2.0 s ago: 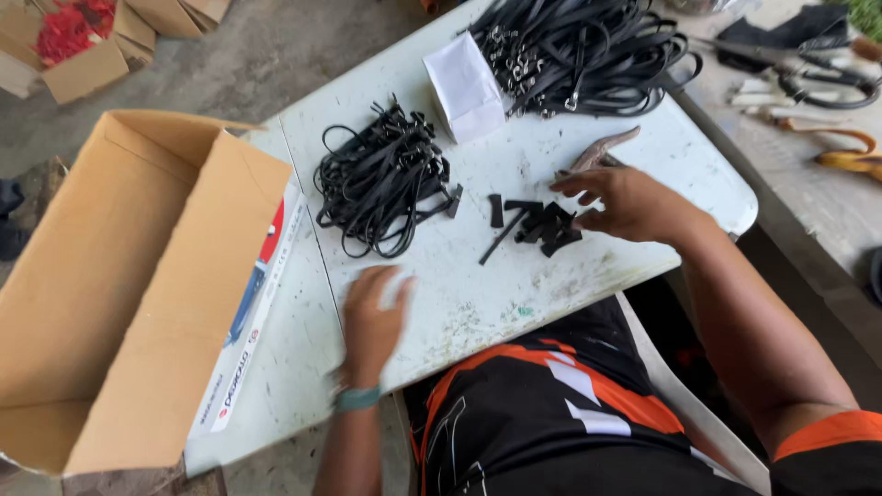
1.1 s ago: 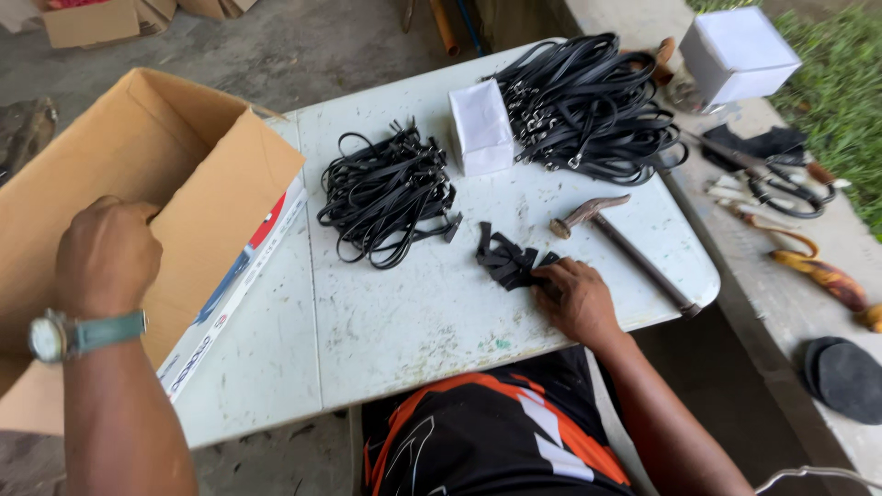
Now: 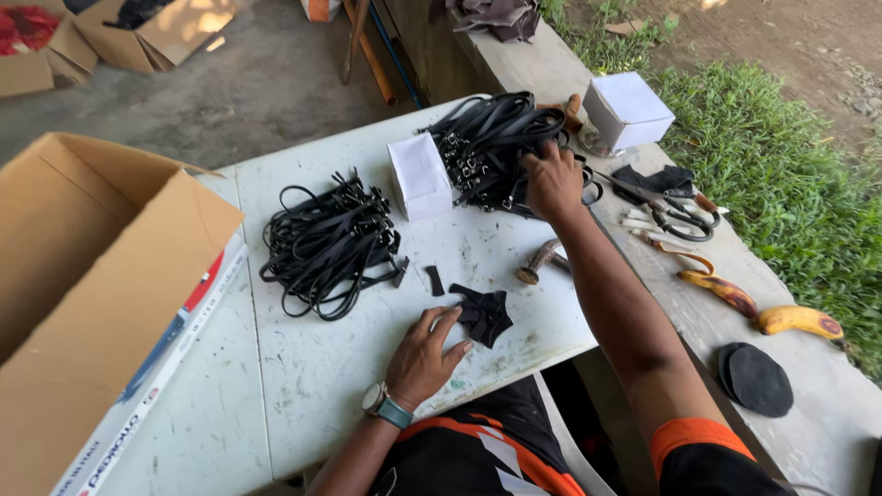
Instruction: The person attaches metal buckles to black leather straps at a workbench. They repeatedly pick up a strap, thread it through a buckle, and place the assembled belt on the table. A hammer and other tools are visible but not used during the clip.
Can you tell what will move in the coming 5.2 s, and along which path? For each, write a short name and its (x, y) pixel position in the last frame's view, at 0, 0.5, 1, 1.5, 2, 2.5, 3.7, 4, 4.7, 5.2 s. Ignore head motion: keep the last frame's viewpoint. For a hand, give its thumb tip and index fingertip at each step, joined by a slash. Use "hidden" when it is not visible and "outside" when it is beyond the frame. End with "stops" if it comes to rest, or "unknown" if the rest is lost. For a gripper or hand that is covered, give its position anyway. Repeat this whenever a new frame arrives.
black looped strap with buckle: (540, 158) (499, 251) (443, 286) (425, 346) (437, 381) (425, 393) (412, 360) (416, 361) (428, 363) (424, 371)
small black leather tab: hidden hidden hidden hidden hidden hidden (424, 315) (435, 319) (447, 325) (450, 340)
pile of black leather tabs: (481, 313) (474, 309) (500, 324) stops
left hand: (470, 346)/(457, 309) (443, 292)/(459, 296) (444, 291)/(446, 273) (420, 356)/(429, 341) (452, 352)/(466, 348) (439, 356)/(446, 351) (409, 325)/(404, 313) (411, 323)/(406, 315) (420, 336)/(424, 313) (426, 356)/(427, 339)
right hand: (533, 181)/(521, 164) (479, 301)/(485, 291) (487, 283)/(493, 253) (474, 281)/(459, 280) (450, 321)/(447, 314) (445, 330)/(449, 321) (435, 326)/(432, 318) (430, 336)/(434, 324) (441, 335)/(453, 331) (442, 351)/(450, 344)

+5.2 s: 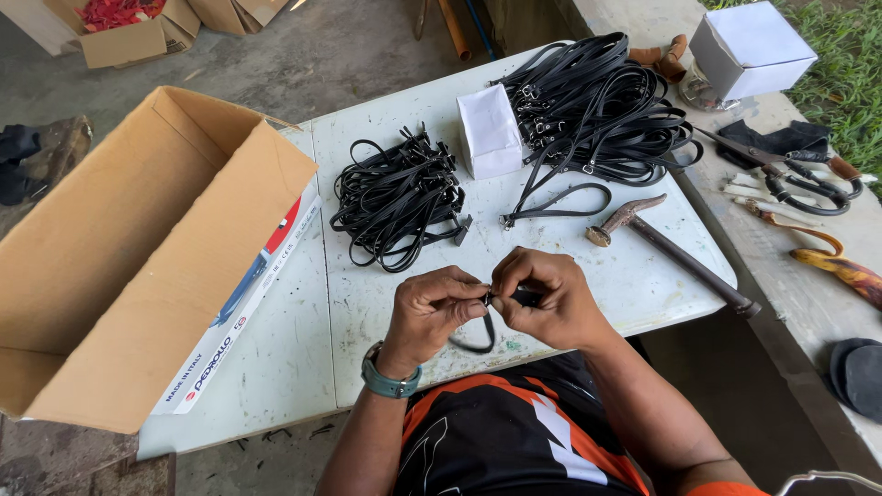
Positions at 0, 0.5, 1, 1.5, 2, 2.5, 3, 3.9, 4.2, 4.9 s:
black looped strap with buckle: (478, 324) (493, 362) (490, 361) (490, 362) (486, 342) (491, 337) (492, 367) (497, 344) (501, 324) (504, 363)
small black leather tab: (507, 295) (509, 304) (510, 306) (507, 311) (504, 305) (507, 299) (502, 326) (495, 313) (504, 310) (498, 318)
left hand: (481, 309)/(484, 294) (482, 317)/(483, 303) (487, 320)/(483, 306) (490, 320)/(486, 308) (480, 319)/(480, 300) (484, 315)/(481, 294) (488, 344)/(488, 324) (487, 327)/(485, 307) (498, 332)/(491, 315) (488, 331)/(484, 308)
right hand: (497, 305)/(507, 298) (499, 316)/(511, 305) (497, 318)/(519, 314) (500, 320)/(528, 315) (495, 315)/(524, 299) (498, 317)/(514, 306) (508, 337)/(519, 329) (504, 326)/(516, 319) (506, 320)/(519, 316) (507, 329)/(519, 320)

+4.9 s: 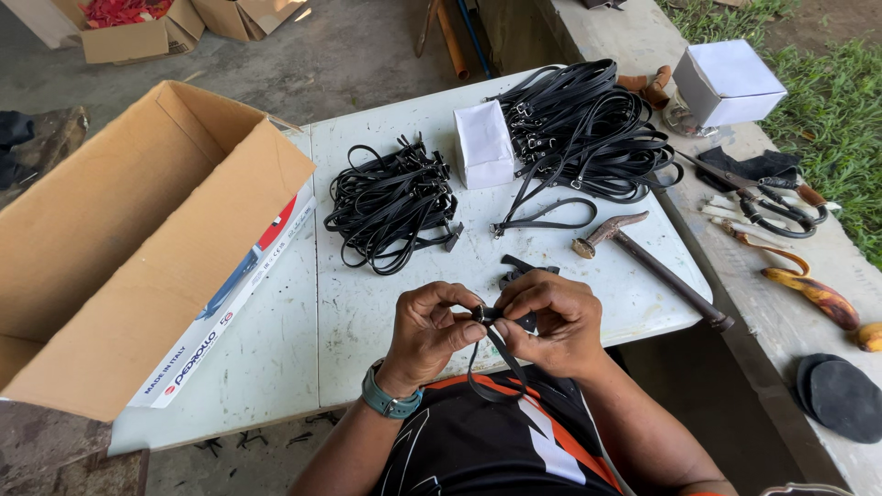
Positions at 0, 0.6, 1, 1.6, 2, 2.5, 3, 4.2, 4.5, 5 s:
black looped strap with buckle: (493, 358) (485, 334) (482, 336) (445, 331) (407, 215) hidden hidden hidden hidden hidden
black looped strap with buckle: (549, 216) (549, 216) (549, 216) (549, 216) (551, 218) (498, 279) (432, 329) (479, 328) (468, 335) (482, 355)
small black leather tab: (489, 314) (486, 309) (479, 313) (419, 281) (432, 179) hidden hidden hidden hidden hidden
small black leather tab: hidden hidden hidden hidden hidden hidden (510, 279) (509, 278) (503, 294) (501, 306)
pile of black leather tabs: (526, 274) (526, 274) (526, 274) (526, 274) (526, 274) (520, 273) (516, 272) (541, 257) stops
left hand: (480, 327)/(477, 305) (474, 321)/(469, 301) (476, 325)/(473, 306) (430, 292)/(418, 275) (425, 208)/(415, 177) (476, 273)/(471, 249) (431, 281)/(439, 268) (492, 288)/(491, 283) (486, 291)/(486, 298) (488, 302)/(491, 309)
right hand: (498, 325)/(510, 316) (499, 324)/(508, 304) (494, 331)/(500, 308) (533, 302)/(536, 285) (521, 234)/(514, 218) (496, 280)/(503, 270) (507, 292)/(514, 275) (504, 270)/(521, 267) (500, 307)/(505, 293) (500, 315)/(507, 310)

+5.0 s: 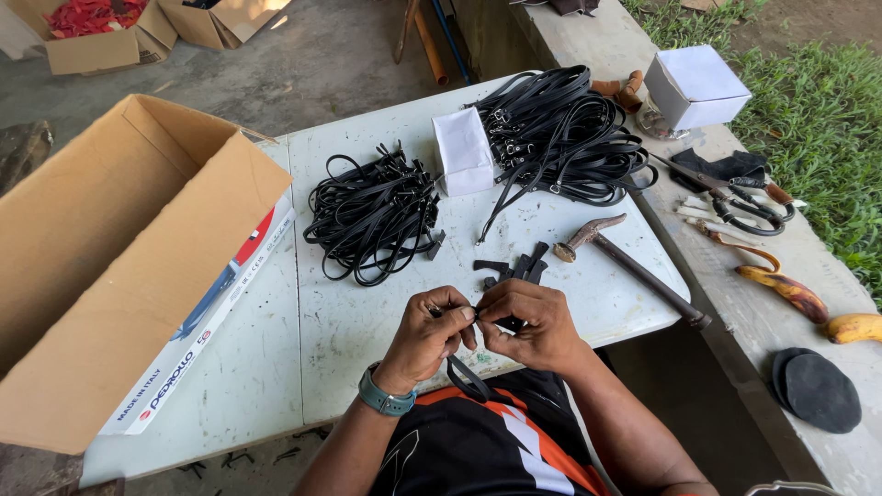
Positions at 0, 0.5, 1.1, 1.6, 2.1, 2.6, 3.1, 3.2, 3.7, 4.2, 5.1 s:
black looped strap with buckle: (464, 366) (468, 350) (465, 336) (467, 330) (463, 335) (471, 323) (462, 331) (452, 346) (453, 358) (448, 352) (440, 359)
small black leather tab: (482, 316) (462, 307) (479, 302) (476, 309) (468, 326) (476, 313) (475, 302) (488, 299) (474, 301) (467, 312) (466, 327)
left hand: (470, 311)/(473, 319) (452, 287)/(462, 272) (465, 312)/(467, 295) (468, 327)/(465, 307) (466, 341)/(463, 323) (472, 329)/(467, 306) (470, 318)/(465, 299) (464, 318)/(459, 297) (459, 317)/(458, 297) (457, 329)/(457, 306) (467, 342)/(459, 327)
right hand: (481, 325)/(488, 319) (469, 316)/(476, 313) (479, 310)/(497, 310) (479, 318)/(496, 318) (469, 335)/(492, 338) (485, 325)/(499, 313) (484, 313)/(488, 299) (484, 314)/(487, 297) (481, 316)/(485, 309) (479, 325)/(483, 315) (473, 337)/(483, 333)

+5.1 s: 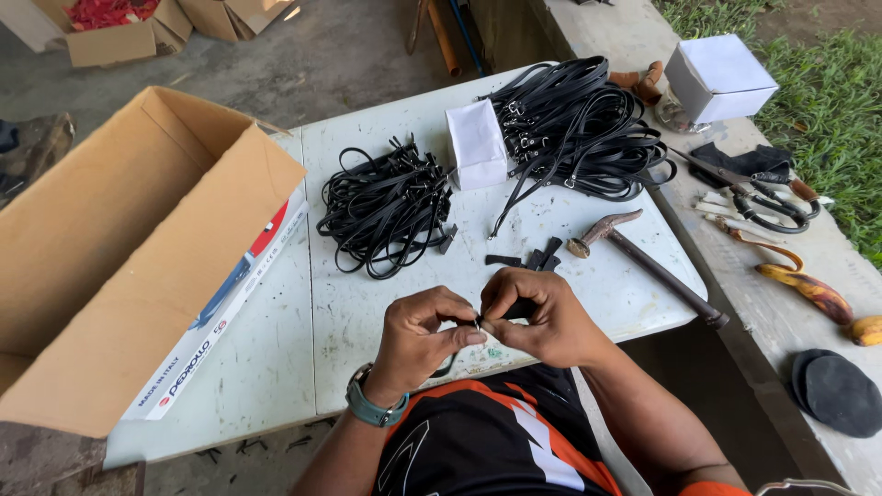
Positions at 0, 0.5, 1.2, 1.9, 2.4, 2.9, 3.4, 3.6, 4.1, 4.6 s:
black looped strap with buckle: (455, 350) (470, 334) (473, 315) (456, 347) (455, 354) (464, 332) (458, 348) (458, 351) (482, 345) (496, 335)
small black leather tab: (481, 320) (475, 326) (488, 306) (483, 305) (478, 320) (474, 299) (489, 301) (491, 310) stops
left hand: (482, 335)/(473, 319) (473, 341)/(466, 324) (474, 319)/(471, 300) (475, 323)/(472, 305) (480, 340)/(473, 318) (479, 313)/(470, 294) (471, 318)/(468, 296) (480, 328)/(477, 311) (474, 328)/(473, 303) (477, 319)/(474, 295)
right hand: (488, 329)/(498, 326) (479, 332)/(498, 322) (491, 322)/(501, 317) (487, 317)/(495, 311) (485, 329)/(497, 322) (481, 307)/(490, 302) (488, 314)/(502, 302) (487, 320)/(504, 311) (499, 324)/(510, 308) (497, 321)/(517, 304)

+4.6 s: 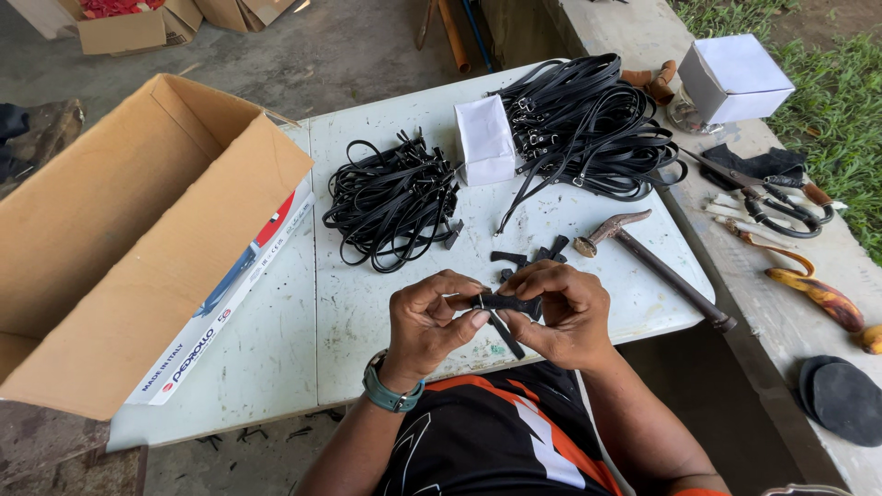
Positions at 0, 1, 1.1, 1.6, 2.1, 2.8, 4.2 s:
black looped strap with buckle: (502, 331) (498, 312) (497, 322) (499, 332) (373, 315) (408, 230) hidden
black looped strap with buckle: (533, 180) (533, 180) (533, 180) (533, 180) (533, 180) (521, 201) (452, 307)
small black leather tab: (502, 302) (503, 302) (503, 301) (489, 309) (365, 270) hidden hidden
left hand: (482, 314)/(480, 290) (491, 317)/(487, 294) (487, 314)/(482, 292) (490, 322)/(484, 301) (369, 284)/(357, 263) (399, 250)/(394, 240) (442, 285)/(442, 281)
right hand: (503, 317)/(523, 300) (509, 318)/(524, 301) (512, 315)/(530, 294) (504, 324)/(518, 300) (600, 257)/(616, 248) (512, 210)/(512, 198) (508, 250)/(509, 241)

